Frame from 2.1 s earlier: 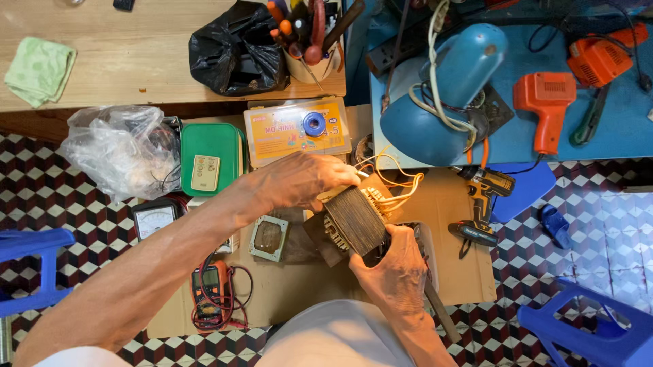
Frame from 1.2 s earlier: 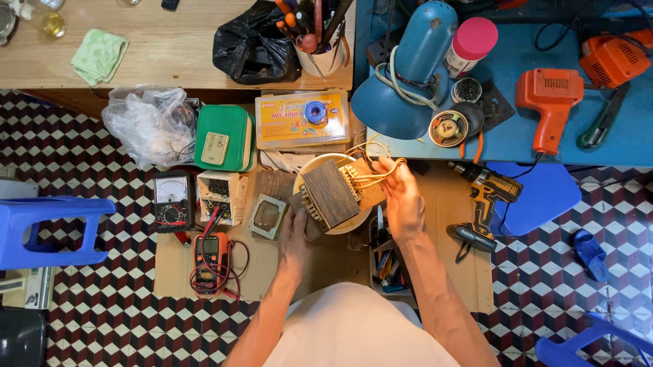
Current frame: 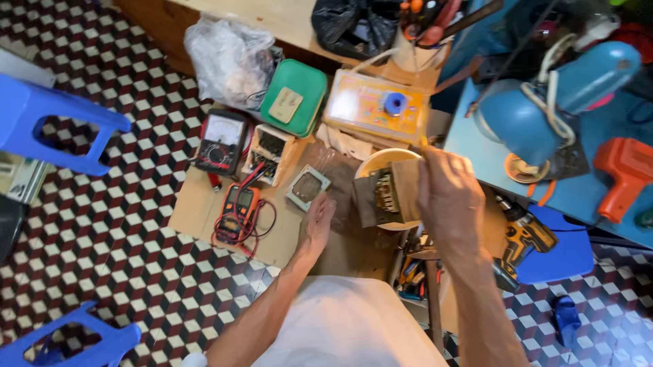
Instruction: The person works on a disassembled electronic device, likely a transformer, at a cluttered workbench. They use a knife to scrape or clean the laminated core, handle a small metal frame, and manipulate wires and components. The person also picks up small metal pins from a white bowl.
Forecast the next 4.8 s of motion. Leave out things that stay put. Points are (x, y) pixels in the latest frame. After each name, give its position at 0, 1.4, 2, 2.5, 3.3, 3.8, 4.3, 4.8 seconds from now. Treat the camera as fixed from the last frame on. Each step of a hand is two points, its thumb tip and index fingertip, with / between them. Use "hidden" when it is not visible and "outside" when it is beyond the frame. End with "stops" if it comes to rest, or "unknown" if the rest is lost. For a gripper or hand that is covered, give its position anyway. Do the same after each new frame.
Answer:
laminated transformer with yellow wires: (396, 194) (423, 190) (429, 200) (425, 190) (432, 191) (417, 186) stops
rectangular metal frame: (307, 188) (430, 279) (458, 213) (442, 196) (435, 197) (444, 206) (468, 210) (457, 205)
left hand: (332, 205)/(323, 194) (404, 300)/(458, 269) (424, 183)/(422, 165) (415, 182)/(421, 164) (442, 191)/(446, 174) (473, 172)/(456, 161) (483, 225)/(502, 214) (479, 207)/(475, 206)
right hand: (423, 163)/(425, 149) (506, 267)/(469, 259) (511, 250)/(497, 237) (488, 232)/(479, 217) (487, 233)/(473, 216) (494, 244)/(478, 227) (515, 248)/(493, 233) (484, 240)/(496, 225)

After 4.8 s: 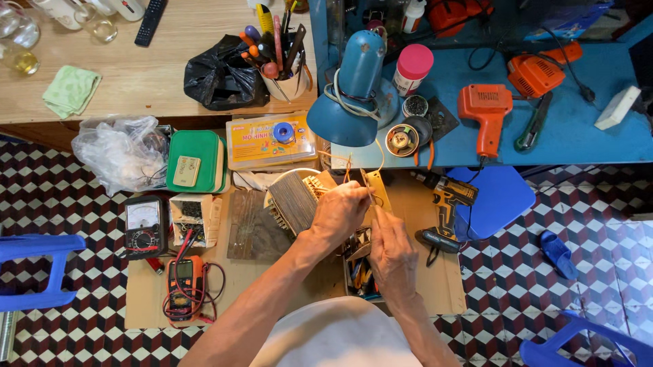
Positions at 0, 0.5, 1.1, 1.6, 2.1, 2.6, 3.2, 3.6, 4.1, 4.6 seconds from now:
rectangular metal frame: (377, 199) (367, 185) (336, 192) (326, 190) (319, 188) (320, 190) (316, 189) (320, 192) stops
left hand: (371, 196)/(370, 196) (361, 184)/(366, 184) (339, 183)/(320, 156) (312, 179)/(302, 156) (304, 171)/(294, 164) (297, 170)/(289, 166) (308, 229)/(288, 159) (279, 200)/(252, 183) (325, 217)/(265, 174) (286, 221)/(271, 171)
right hand: (375, 224)/(378, 206) (385, 214)/(371, 204) (358, 219)/(357, 211) (392, 201)/(391, 176) (345, 200)/(344, 190) (335, 203)/(338, 191) (329, 217)/(329, 198) (334, 218)/(331, 200) stops

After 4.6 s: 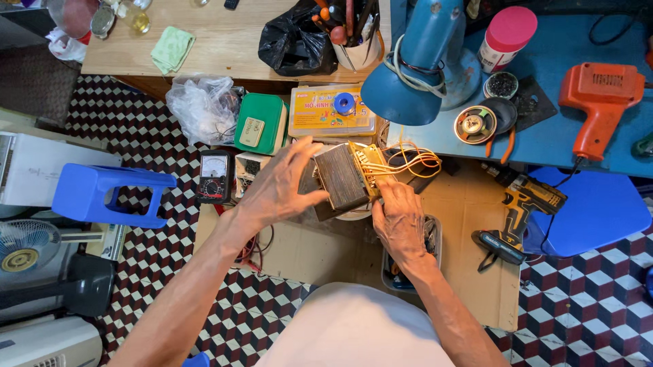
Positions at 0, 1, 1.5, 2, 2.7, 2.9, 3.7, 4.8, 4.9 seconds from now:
rectangular metal frame: (369, 170) (372, 175) (360, 167) (363, 171) (361, 171) (358, 174) stops
left hand: (327, 196)/(317, 143) (313, 194)/(353, 174) (331, 200)/(330, 130) (356, 213)/(336, 131) (353, 202)/(336, 143) (350, 204)/(334, 145) (345, 207)/(326, 140) (341, 209)/(335, 151) (342, 209)/(334, 152)
right hand: (378, 203)/(381, 180) (373, 204)/(378, 185) (384, 204)/(393, 191) (386, 183)/(390, 175) (376, 203)/(388, 172) (375, 201)/(377, 176) (371, 204)/(372, 182) (371, 201)/(374, 189) (373, 200)/(375, 187)

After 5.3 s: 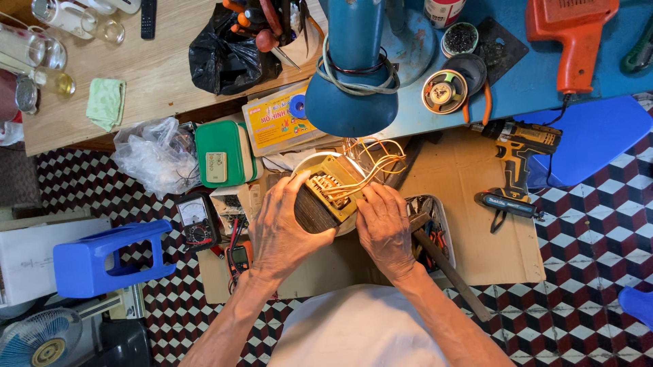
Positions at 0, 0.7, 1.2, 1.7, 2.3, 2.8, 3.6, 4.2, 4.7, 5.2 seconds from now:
rectangular metal frame: (338, 188) (342, 184) (347, 175) (349, 173) (341, 183) (340, 180) (337, 182) (347, 181) (338, 186) (342, 169)
left hand: (331, 230)/(304, 175) (339, 226)/(307, 164) (272, 177)/(282, 156) (297, 187)/(324, 152) (286, 196)/(320, 155) (286, 191)/(321, 155) (296, 186)/(327, 148) (299, 197)/(331, 170) (323, 201)/(321, 183) (314, 205)/(308, 179)
right hand: (361, 209)/(360, 199) (360, 231)/(368, 202) (366, 226)/(377, 206) (330, 240)/(373, 202) (332, 247)/(366, 201) (330, 250)/(371, 203) (334, 252)/(374, 205) (343, 244)/(371, 203) (329, 244)/(362, 201) (323, 226)/(344, 182)

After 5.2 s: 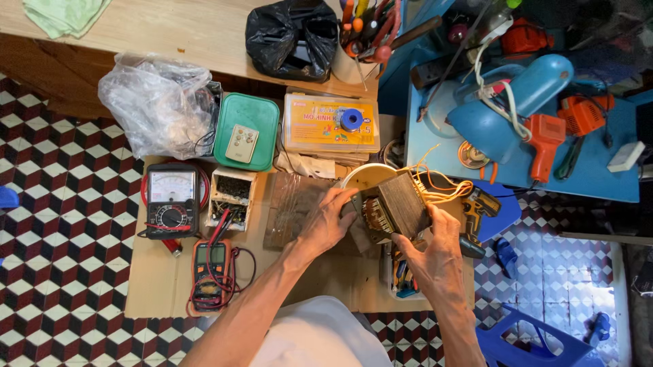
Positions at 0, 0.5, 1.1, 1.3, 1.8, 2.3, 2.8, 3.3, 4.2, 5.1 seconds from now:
laminated transformer with yellow wires: (398, 206) (406, 204) (402, 204) (402, 211) (384, 209) (384, 203) (391, 197) (389, 195) (392, 201) (395, 204)
rectangular metal frame: (419, 191) (424, 189) (407, 197) (401, 203) (394, 187) (390, 181) (379, 174) (372, 178) (376, 184) (379, 189)
left hand: (351, 216)/(355, 191) (349, 205)/(357, 189) (424, 236)/(389, 163) (423, 247)/(391, 171) (348, 223)/(337, 194) (408, 225)/(364, 174) (411, 228)/(388, 166) (410, 227)/(389, 161) (403, 230)/(405, 159) (406, 234)/(416, 172)
right hand: (395, 237)/(431, 202) (405, 239)/(437, 201) (431, 226)/(426, 222) (421, 217)/(416, 213) (420, 235)/(415, 227) (433, 237)/(425, 225) (412, 221)/(420, 200) (400, 223)/(413, 200) (411, 223)/(415, 208) (415, 225)/(421, 215)

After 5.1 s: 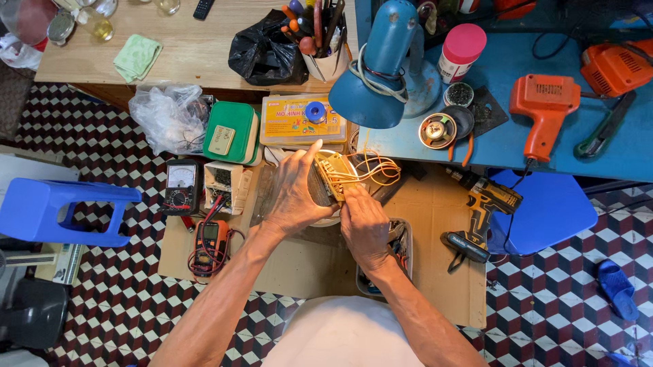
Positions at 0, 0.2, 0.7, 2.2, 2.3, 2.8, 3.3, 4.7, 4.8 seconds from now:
laminated transformer with yellow wires: (326, 180) (328, 179) (327, 181) (322, 180) (324, 180) (322, 183) (317, 183) (311, 184) (311, 184)
left hand: (336, 210)/(317, 142) (339, 207)/(319, 140) (340, 208)/(314, 142) (336, 206)/(316, 150) (336, 205)/(315, 150) (343, 212)/(317, 151) (343, 204)/(317, 149) (267, 184)/(265, 166) (265, 200)/(267, 185)
right hand: (348, 202)/(348, 190) (347, 203)/(348, 193) (347, 205)/(352, 187) (373, 188)/(365, 188) (367, 186)/(357, 189) (352, 190)/(349, 186) (334, 199)/(337, 188) (364, 206)/(363, 187) (359, 200)/(360, 179)

